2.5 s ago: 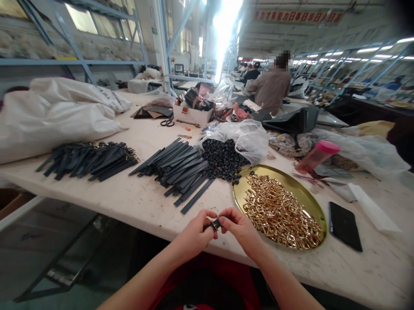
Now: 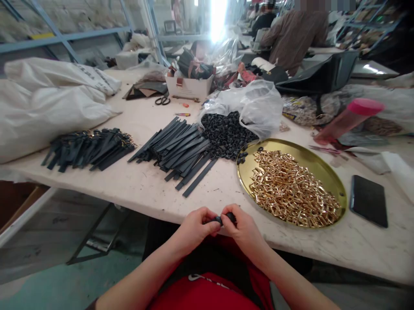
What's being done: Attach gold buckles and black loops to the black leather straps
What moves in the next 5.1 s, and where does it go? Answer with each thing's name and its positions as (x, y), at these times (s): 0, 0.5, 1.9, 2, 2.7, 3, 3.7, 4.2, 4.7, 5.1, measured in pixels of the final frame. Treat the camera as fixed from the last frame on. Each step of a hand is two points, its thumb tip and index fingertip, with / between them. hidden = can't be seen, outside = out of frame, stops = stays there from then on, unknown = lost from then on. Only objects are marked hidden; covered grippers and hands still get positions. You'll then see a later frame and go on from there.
black strap with gold buckle: (219, 221) (226, 210) (202, 193) (200, 193) (199, 193) stops
black leather strap: (200, 177) (200, 177) (200, 177) (200, 177) (200, 177) (200, 177) (200, 177) (197, 173) (205, 190) (198, 203)
pile of gold buckles: (291, 189) (291, 189) (280, 185) (283, 185) (278, 185) (277, 188) (266, 181) (267, 184) (274, 181) (274, 181)
left hand: (219, 226)/(218, 223) (225, 217)/(224, 214) (217, 192)/(215, 184) (216, 194)/(215, 184) (215, 192)/(217, 184) (214, 193)/(216, 185) (214, 195)/(217, 185) (205, 170)/(202, 169) (211, 188)/(212, 184) (206, 185)/(211, 183)
right hand: (224, 217)/(223, 219) (229, 211)/(229, 211) (296, 173)/(296, 163) (306, 161)/(305, 157) (259, 161)/(257, 156) (309, 179)/(305, 172) (282, 173)/(289, 172) (282, 172)/(286, 167) (221, 175)/(219, 175) (225, 158)/(223, 158)

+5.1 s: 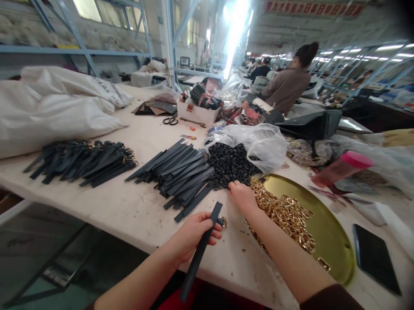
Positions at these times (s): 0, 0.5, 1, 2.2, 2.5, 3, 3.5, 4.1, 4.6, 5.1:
black leather strap: (202, 245) (211, 236) (218, 252) (223, 269) (218, 268) (215, 255) (215, 254) (216, 268) (213, 261) (214, 268)
small black loop: hidden (233, 218) (236, 235) (230, 265) (221, 266) hidden hidden hidden hidden hidden
gold buckle: hidden hidden hidden hidden hidden hidden (256, 211) (237, 250) (238, 262) (236, 265)
left hand: (215, 225)/(219, 222) (224, 228)/(224, 236) (229, 247)/(230, 256) (231, 264)/(229, 256) (229, 272)/(227, 272) (228, 251)/(228, 259) (231, 245)/(231, 254) (239, 258)/(239, 258) (234, 255)/(229, 262) (235, 264)/(232, 270)
right hand: (231, 190)/(229, 191) (235, 220)/(234, 220) (241, 239)/(238, 229) (232, 260)/(231, 260) (241, 249)/(241, 253) (258, 214)/(256, 213) (258, 216)/(252, 209) (237, 247)/(236, 246) (239, 277)/(241, 282) (236, 268)/(234, 250)

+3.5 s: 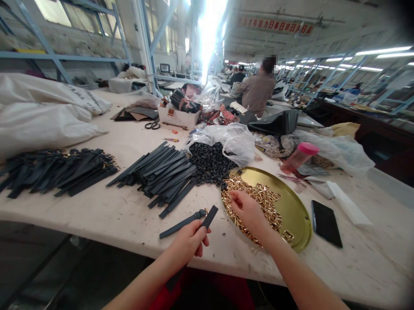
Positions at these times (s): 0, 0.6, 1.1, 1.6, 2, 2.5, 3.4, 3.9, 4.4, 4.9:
black leather strap: (196, 239) (197, 251) (193, 244) (195, 250) (197, 248) (199, 247) (197, 253) (195, 237) (190, 232) (183, 221)
gold buckle: (231, 198) (214, 230) (214, 239) (212, 242) (210, 234) (205, 243) (202, 246) hidden hidden hidden
small black loop: hidden hidden hidden hidden hidden hidden hidden hidden (216, 179) (203, 203)
left hand: (208, 227)/(209, 235) (214, 236)/(216, 237) (210, 234)/(206, 241) (211, 241)/(209, 247) (204, 247)/(203, 260) (207, 243)/(204, 254) (207, 251)/(201, 263) (204, 233)/(207, 229) (201, 226)/(201, 231) (190, 216)/(189, 223)
right hand: (232, 202)/(228, 197) (213, 228)/(214, 228) (213, 250)/(216, 255) (211, 244)/(212, 231) (213, 234)/(212, 229) (212, 236)/(210, 243) (212, 246)/(212, 252) (215, 204)/(212, 211) (217, 182)/(215, 184) (203, 203)/(202, 198)

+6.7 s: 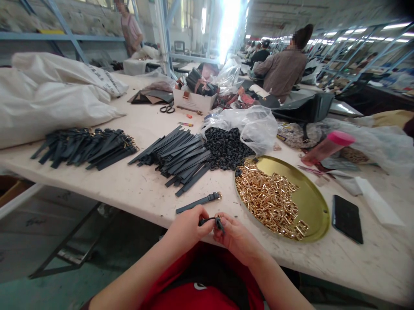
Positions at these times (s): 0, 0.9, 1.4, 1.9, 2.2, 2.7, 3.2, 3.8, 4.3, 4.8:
black leather strap: (206, 220) (211, 226) (215, 235) (218, 237) (222, 240) (220, 249) (223, 255) (222, 247) (208, 201) (210, 203)
gold buckle: (219, 223) hidden hidden hidden hidden hidden hidden (233, 245) hidden hidden
small black loop: (219, 225) (215, 230) (217, 238) (217, 240) (220, 243) (219, 250) (221, 256) (222, 246) (216, 204) (218, 205)
left hand: (212, 221)/(207, 220) (219, 235)/(218, 224) (221, 242)/(219, 227) (220, 243)/(222, 229) (223, 244)/(226, 230) (218, 249)/(218, 248) (218, 254)/(210, 271) (218, 253)/(212, 265) (203, 185)/(199, 184) (197, 175)/(197, 177)
right hand: (219, 219)/(215, 223) (217, 225)/(220, 226) (218, 233)/(220, 233) (221, 239)/(221, 237) (221, 238)/(222, 238) (224, 248)/(223, 250) (224, 253)/(224, 255) (225, 250)/(221, 248) (220, 206)/(219, 201) (222, 206)/(220, 201)

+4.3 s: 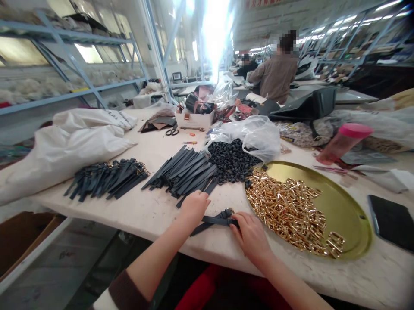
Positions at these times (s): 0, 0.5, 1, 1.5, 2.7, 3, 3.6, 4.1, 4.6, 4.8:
black leather strap: (206, 192) (205, 192) (206, 242) (200, 225) (222, 237) (224, 231) (215, 229) (230, 235) (222, 249) (216, 240)
small black loop: hidden hidden hidden (221, 183) (233, 228) (229, 226) hidden hidden hidden hidden
gold buckle: hidden hidden hidden hidden hidden hidden hidden (239, 213) (236, 224) (233, 222)
left hand: (213, 202)/(209, 201) (206, 192)/(207, 194) (219, 228)/(224, 227) (210, 217)/(214, 211) (229, 236)/(231, 246) (227, 230)/(229, 219) (227, 218)/(227, 227) (243, 216)/(237, 224) (235, 223)/(232, 231) (229, 224)/(228, 229)
right hand: (234, 224)/(232, 218) (235, 223)/(233, 217) (228, 197)/(225, 199) (221, 185)/(220, 187) (235, 231)/(229, 223) (232, 226)/(238, 204) (257, 190)/(256, 193) (244, 218)/(243, 219) (239, 227)/(237, 229) (234, 225)/(230, 226)

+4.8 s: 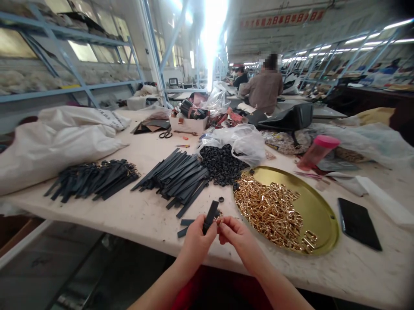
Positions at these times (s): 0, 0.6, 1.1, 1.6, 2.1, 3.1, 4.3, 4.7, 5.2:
black leather strap: (202, 238) (200, 237) (196, 243) (192, 255) (199, 249) (210, 248) (201, 232) (199, 223) (206, 228)
small black loop: (221, 200) (221, 200) (221, 200) (221, 200) (221, 200) (221, 200) (221, 200) (221, 201) (223, 218)
gold buckle: (219, 221) (219, 216) (216, 225) (215, 240) (216, 238) (218, 246) hidden hidden hidden
left hand: (216, 223)/(214, 228) (208, 230)/(210, 241) (204, 239)/(207, 247) (203, 251)/(202, 258) (205, 248)/(205, 258) (220, 245)/(218, 254) (213, 229)/(214, 231) (207, 221)/(208, 227) (216, 224)/(217, 231)
right hand: (219, 224)/(216, 225) (221, 216)/(221, 213) (218, 230)/(219, 221) (215, 244)/(216, 234) (216, 243)/(214, 230) (222, 237)/(221, 246) (221, 198)/(218, 201) (225, 202)/(221, 205) (223, 219)/(228, 223)

